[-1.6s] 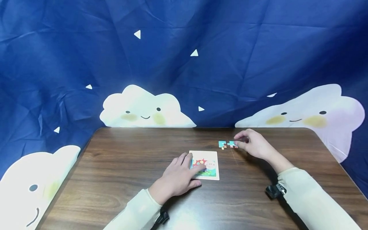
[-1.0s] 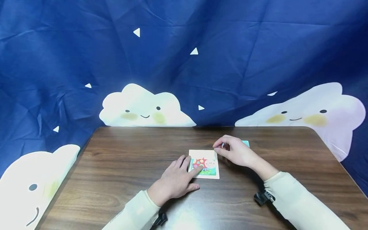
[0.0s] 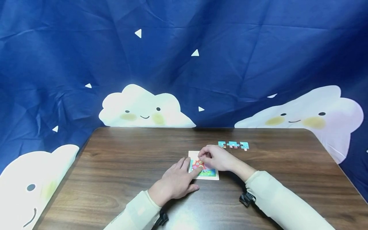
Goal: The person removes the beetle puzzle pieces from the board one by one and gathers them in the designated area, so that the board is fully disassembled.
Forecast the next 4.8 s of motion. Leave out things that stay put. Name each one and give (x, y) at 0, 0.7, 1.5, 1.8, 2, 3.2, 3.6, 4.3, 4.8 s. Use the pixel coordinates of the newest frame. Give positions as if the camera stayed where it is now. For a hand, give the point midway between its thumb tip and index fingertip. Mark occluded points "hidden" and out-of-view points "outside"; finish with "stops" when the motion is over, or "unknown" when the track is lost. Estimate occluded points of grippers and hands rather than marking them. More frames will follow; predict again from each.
blue and red puzzle piece: (195, 163) (195, 163) (195, 163) (194, 162) (194, 162) (194, 162) (195, 162) (200, 156) (211, 155)
right hand: (204, 158) (202, 160) (203, 161) (203, 161) (203, 161) (202, 161) (202, 161) (207, 154) (217, 152)

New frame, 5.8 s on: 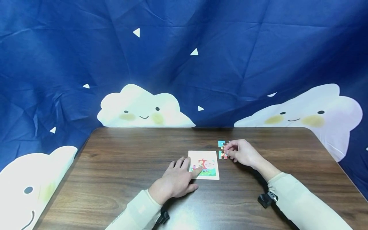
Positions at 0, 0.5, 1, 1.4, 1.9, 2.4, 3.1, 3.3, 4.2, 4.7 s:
left hand: (205, 177) (205, 177) (205, 177) (206, 178) (210, 177) (214, 178) stops
right hand: (229, 153) (229, 155) (229, 156) (230, 156) (222, 155) (212, 158) (209, 159) stops

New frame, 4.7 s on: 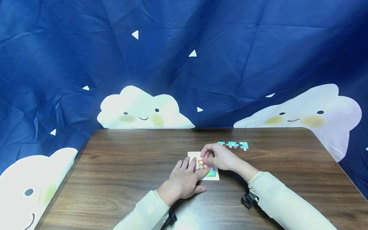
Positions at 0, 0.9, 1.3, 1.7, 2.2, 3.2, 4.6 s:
red spotted puzzle piece: (202, 163) (207, 158) (214, 155) (224, 153) (233, 155) (235, 155) hidden
right hand: (208, 159) (213, 153) (220, 151) (228, 149) (237, 150) (241, 154) (229, 157)

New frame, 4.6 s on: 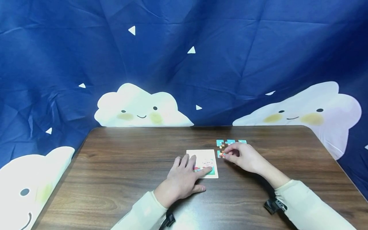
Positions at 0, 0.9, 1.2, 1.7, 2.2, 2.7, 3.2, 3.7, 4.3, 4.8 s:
pale pink puzzle piece: (208, 162) (208, 162) (208, 162) (206, 162) (206, 161) (207, 162) (207, 161) (211, 159) (226, 155) (236, 154)
right hand: (228, 155) (212, 161) (212, 161) (212, 160) (212, 159) (212, 160) (212, 159) (215, 157) (229, 153) (238, 151)

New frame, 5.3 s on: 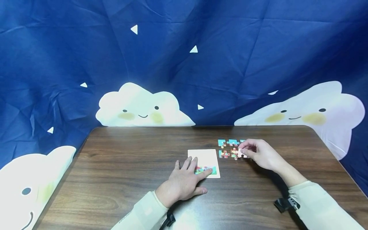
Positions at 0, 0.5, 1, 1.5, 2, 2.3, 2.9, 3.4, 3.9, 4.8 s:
right hand: (243, 150) (248, 151) (250, 150) (254, 155) (253, 154) (253, 154) (252, 153) (242, 154) (222, 160) (199, 163)

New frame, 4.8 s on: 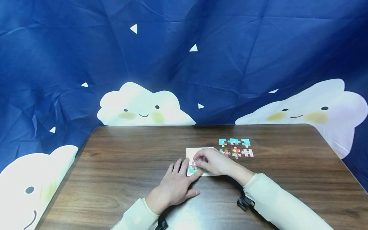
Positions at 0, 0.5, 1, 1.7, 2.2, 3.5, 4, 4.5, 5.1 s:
green and pink puzzle piece: (193, 168) (193, 168) (193, 168) (192, 168) (192, 168) (205, 162) (211, 163) (216, 166) (224, 167)
right hand: (199, 162) (198, 163) (198, 161) (199, 164) (198, 164) (210, 157) (217, 159) (223, 161) (229, 163)

